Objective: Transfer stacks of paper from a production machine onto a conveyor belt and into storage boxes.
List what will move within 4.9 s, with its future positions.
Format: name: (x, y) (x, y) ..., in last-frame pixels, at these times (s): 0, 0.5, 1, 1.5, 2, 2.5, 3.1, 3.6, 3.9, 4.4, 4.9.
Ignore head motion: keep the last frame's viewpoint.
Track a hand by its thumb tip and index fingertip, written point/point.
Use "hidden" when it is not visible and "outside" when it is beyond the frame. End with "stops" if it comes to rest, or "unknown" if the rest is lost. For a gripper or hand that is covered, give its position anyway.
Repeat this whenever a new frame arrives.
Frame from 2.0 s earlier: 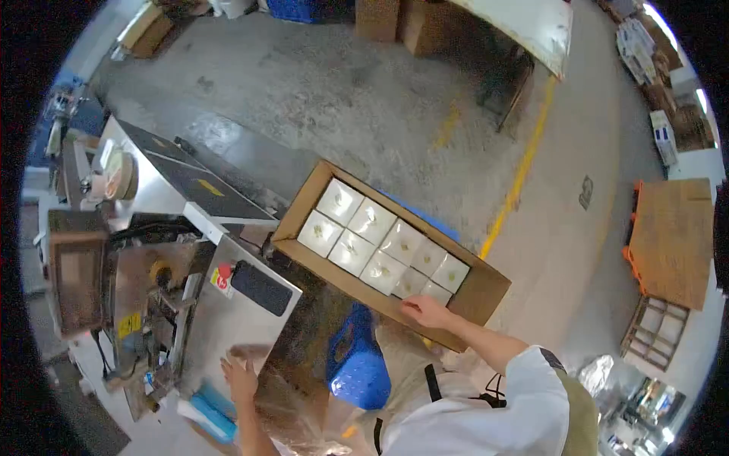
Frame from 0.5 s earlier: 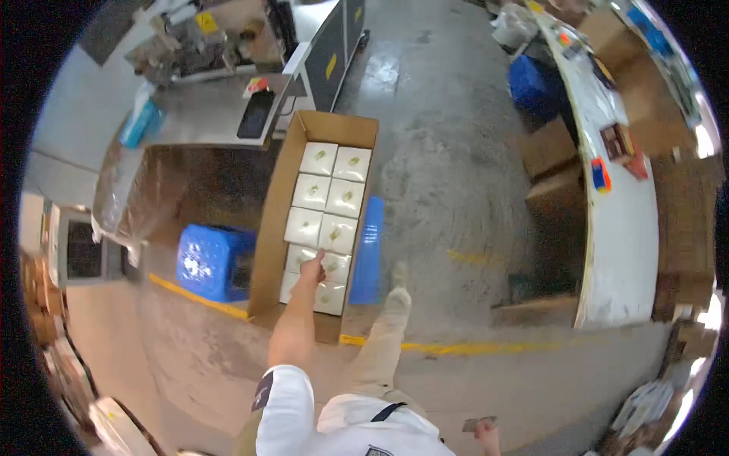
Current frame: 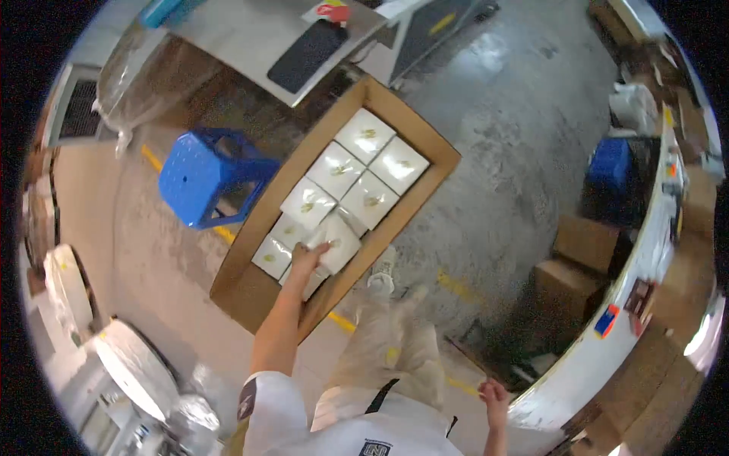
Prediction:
plastic-wrapped napkin pack: (336, 243) (316, 230) (338, 223) (338, 223) (338, 223) (338, 223) hidden hidden hidden hidden hidden
left hand: (326, 246)/(314, 243) (357, 246)/(355, 238) (312, 219)/(307, 236) (298, 210)/(305, 218) (306, 215)/(286, 220) (620, 124)/(603, 109) (643, 33)/(636, 29) unknown
right hand: (489, 387)/(487, 381) (507, 312)/(505, 308) (545, 270)/(542, 269) (545, 269)/(543, 268) (572, 255)/(568, 256) (608, 199)/(608, 201) (641, 97)/(637, 100) (617, 42)/(616, 48) outside unknown

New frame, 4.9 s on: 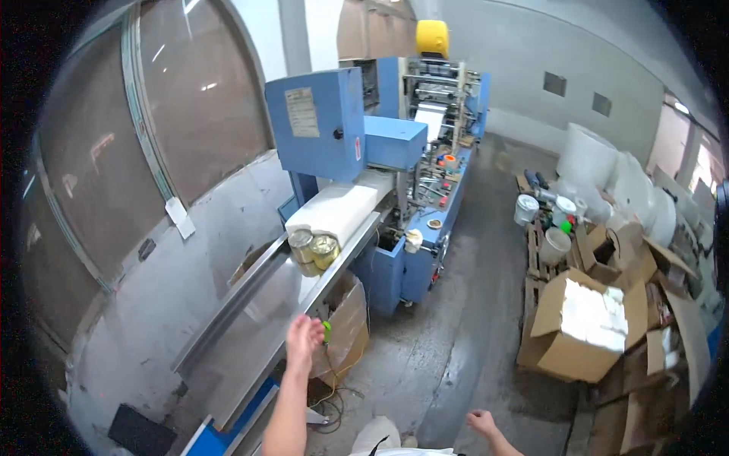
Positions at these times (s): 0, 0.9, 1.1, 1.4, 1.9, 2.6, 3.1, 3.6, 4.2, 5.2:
yellow cylindrical weight: (325, 251) (315, 252) (316, 246) (355, 214) (379, 233) (346, 245) (378, 219) (377, 222) (362, 235) (386, 222)
plain white napkin stack: hidden (322, 236) (322, 236) (320, 235) (323, 232) (235, 378) (228, 356) stops
plain white napkin stack: hidden hidden hidden hidden (338, 225) (338, 225) (334, 223) (335, 230) (261, 324) (261, 324)
left hand: (309, 320)/(308, 316) (275, 278)/(274, 283) (275, 287)/(276, 293) (322, 234)/(314, 250) (330, 233)/(314, 240) (217, 384)/(210, 381) (343, 215)/(322, 229) (336, 228)/(319, 232) (263, 309)/(252, 305) (355, 204)/(335, 212)
right hand: (470, 417)/(469, 418) (327, 263)/(305, 252) (327, 257)/(305, 244) (363, 202)/(349, 205) (384, 213)/(371, 227) (347, 220)/(338, 234) (383, 195)/(365, 216) (381, 197)/(366, 219) (359, 206)/(347, 232) unknown

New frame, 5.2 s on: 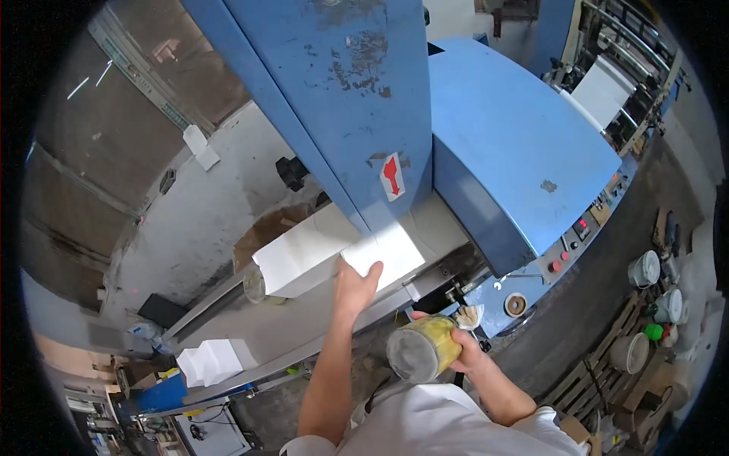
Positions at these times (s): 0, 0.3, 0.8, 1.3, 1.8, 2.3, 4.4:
yellow cylindrical weight: (401, 350) (416, 350) (389, 351) (360, 290) (374, 273) stops
plain white napkin stack: (371, 259) (374, 258) (324, 301) (244, 352) (233, 400) outside (122, 425)
left hand: (382, 263)/(350, 252) (384, 263)/(351, 256) (309, 314)/(306, 300) (251, 369)/(248, 346) (264, 398)/(273, 376) (244, 447)/(244, 433) (179, 432)/(182, 428)

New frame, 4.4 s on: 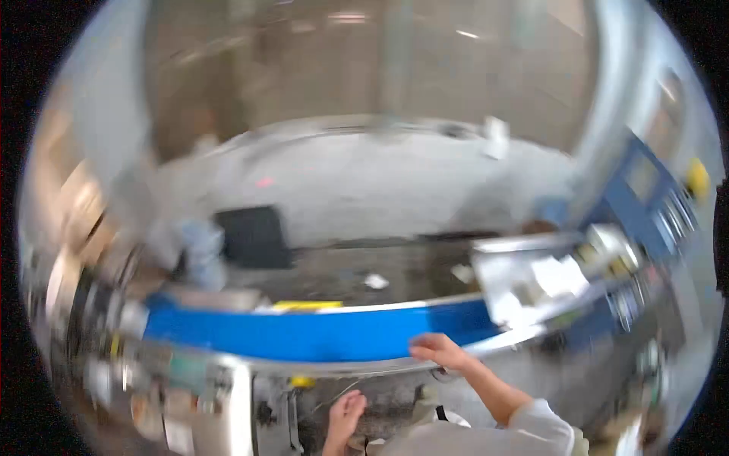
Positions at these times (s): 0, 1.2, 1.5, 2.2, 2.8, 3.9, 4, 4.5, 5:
plain white napkin stack: (522, 298) (456, 327) (378, 389) (161, 301) (146, 305) stops
plain white napkin stack: (558, 277) (558, 277) (558, 277) (558, 277) (558, 277) (558, 277) (558, 277) (485, 306) (363, 384)
left hand: (366, 400)/(363, 393) (452, 339)/(442, 325) (372, 402)/(364, 385) outside outside (451, 337)/(441, 332) (478, 319)/(466, 319) (483, 319)/(476, 316) (361, 391)/(355, 379)
right hand: (421, 351)/(417, 344) (515, 291)/(508, 283) (398, 358)/(380, 348) (168, 297)/(172, 292) (164, 299)/(167, 300) (547, 288)/(548, 281) (565, 283)/(569, 277) (505, 302)/(503, 293) (378, 360)/(363, 341)

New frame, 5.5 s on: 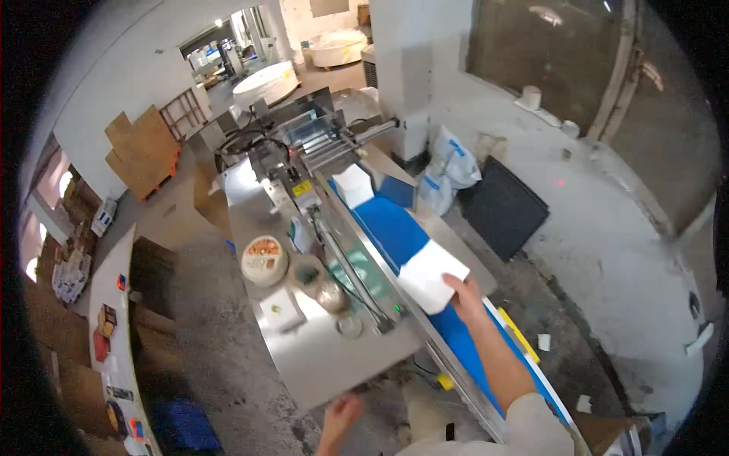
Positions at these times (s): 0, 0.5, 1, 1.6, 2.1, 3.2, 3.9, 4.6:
plain white napkin stack: (433, 277) (375, 209) (387, 212) (387, 212) hidden hidden hidden hidden
left hand: (359, 404)/(359, 398) (360, 430)/(357, 427) (393, 436)/(390, 437) outside unknown
right hand: (449, 278)/(450, 269) (392, 212)/(395, 214) (504, 344)/(498, 341) unknown

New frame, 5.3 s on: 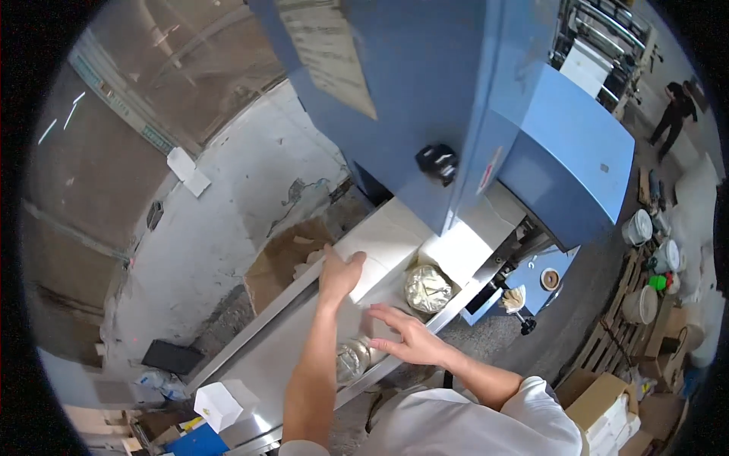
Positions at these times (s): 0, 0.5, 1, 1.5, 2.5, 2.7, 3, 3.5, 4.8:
silver cylindrical weight: (352, 359) (352, 359) (352, 359) (352, 359) (352, 359) (352, 359) (352, 359) (344, 361) (354, 301)
napkin stack with gold logo: (354, 264) (340, 283) (246, 384) (237, 391) stops
napkin stack with gold logo: (385, 237) (385, 237) (385, 237) (385, 237) (344, 278) (293, 334) (273, 362) (256, 373) (256, 373)
napkin stack with gold logo: hidden hidden hidden (407, 225) (407, 225) (407, 225) (407, 225) (407, 225) (290, 281)
left hand: (364, 253)/(330, 247) (329, 276)/(310, 261) (238, 387)/(237, 376) (299, 321)/(293, 308) (314, 293)/(305, 273) (270, 354)/(259, 336) (244, 377)/(240, 373) (358, 268)/(345, 259) (267, 304)/(261, 271)
right hand: (378, 344)/(376, 314) (374, 332)/(373, 306) (382, 283)/(387, 260) (366, 298)/(374, 269) (389, 282)/(394, 258) (393, 253)/(405, 231) (405, 243)/(417, 220) (342, 383)/(333, 344) (363, 330)/(351, 291)

